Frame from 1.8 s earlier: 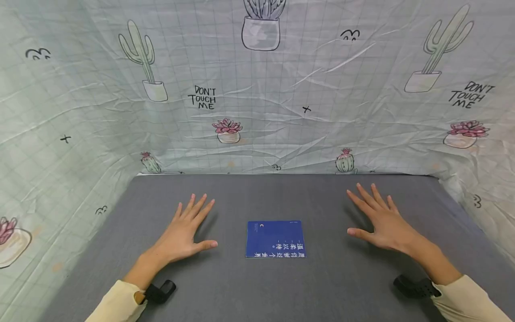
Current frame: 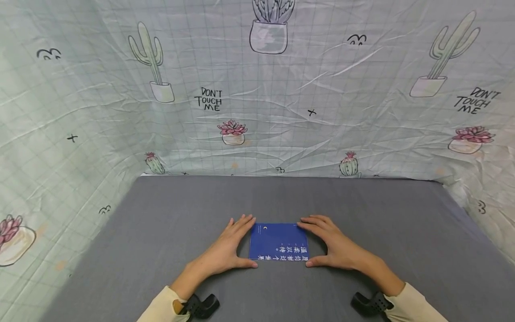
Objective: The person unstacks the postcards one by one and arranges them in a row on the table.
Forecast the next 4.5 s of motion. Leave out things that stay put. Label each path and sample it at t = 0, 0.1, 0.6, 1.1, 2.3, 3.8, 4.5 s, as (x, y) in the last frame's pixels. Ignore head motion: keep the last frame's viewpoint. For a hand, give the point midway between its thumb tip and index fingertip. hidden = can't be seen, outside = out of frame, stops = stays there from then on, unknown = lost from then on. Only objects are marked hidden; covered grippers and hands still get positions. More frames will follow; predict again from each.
blue postcard with white text: (278, 241) (278, 241) (279, 242) (278, 239) (253, 214) (218, 199) (208, 202)
left hand: (255, 242) (256, 242) (258, 241) (257, 239) (233, 216) (200, 202) (190, 204)
right hand: (300, 244) (299, 244) (296, 246) (295, 241) (271, 222) (232, 207) (220, 208)

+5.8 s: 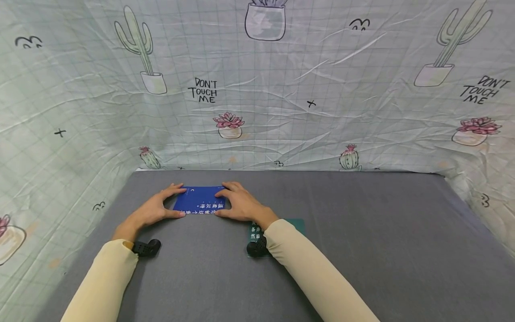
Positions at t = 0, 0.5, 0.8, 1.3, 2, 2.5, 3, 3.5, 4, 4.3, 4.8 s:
green postcard with small text: (291, 226) (291, 226) (291, 226) (291, 226) (291, 226) (291, 226) (291, 226) (291, 226) (278, 237) stops
right hand: (213, 205) (213, 205) (212, 203) (228, 204) (260, 219) (286, 226) (292, 237) stops

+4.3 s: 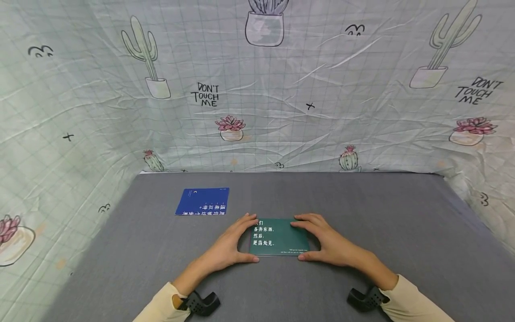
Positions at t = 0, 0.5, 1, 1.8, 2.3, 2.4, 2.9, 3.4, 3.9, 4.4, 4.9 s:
green postcard with small text: (279, 237) (279, 236) (277, 233) (271, 219) (266, 210) (265, 208) (260, 204) (255, 203) stops
left hand: (257, 240) (256, 237) (255, 236) (249, 222) unknown

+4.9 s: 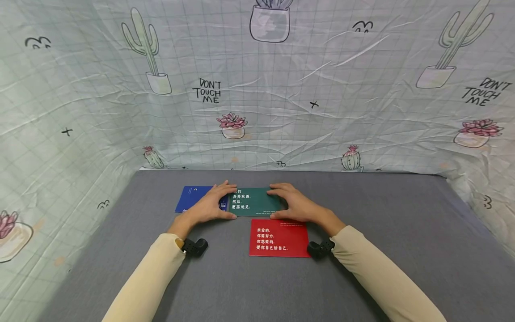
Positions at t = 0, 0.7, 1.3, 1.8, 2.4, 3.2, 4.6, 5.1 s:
left hand: (235, 204) (234, 203) (234, 204) (237, 201) (253, 216) (260, 240) stops
right hand: (267, 205) (267, 205) (268, 206) (270, 202) (279, 212) (289, 234) (290, 242) (289, 241)

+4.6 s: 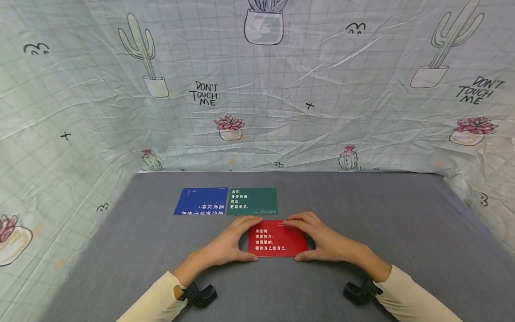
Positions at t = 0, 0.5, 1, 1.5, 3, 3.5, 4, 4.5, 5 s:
red postcard with white text: (278, 238) (279, 239) (281, 237) (282, 231) (300, 201) (304, 198) stops
left hand: (259, 240) (260, 241) (260, 241) (261, 234) (278, 203) (282, 199) stops
right hand: (288, 242) (287, 241) (288, 239) (294, 234) (315, 201) stops

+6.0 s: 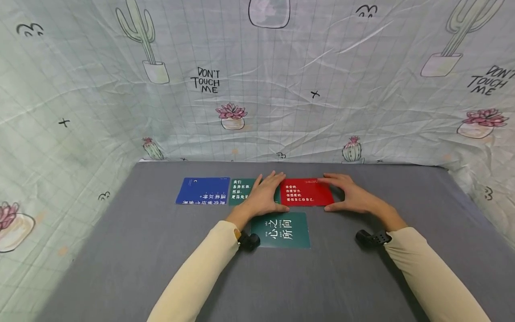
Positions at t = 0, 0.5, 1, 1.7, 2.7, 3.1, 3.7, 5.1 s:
green postcard with large characters: (280, 229) (280, 229) (280, 229) (280, 229) (279, 229) (279, 232) (279, 231) (304, 211)
left hand: (286, 192) (271, 200) (252, 221) (254, 234) (255, 231) (255, 230) (257, 230) (281, 212)
right hand: (321, 195) (323, 196) (300, 222) (294, 234) (294, 231) (293, 233) (292, 232) (321, 216)

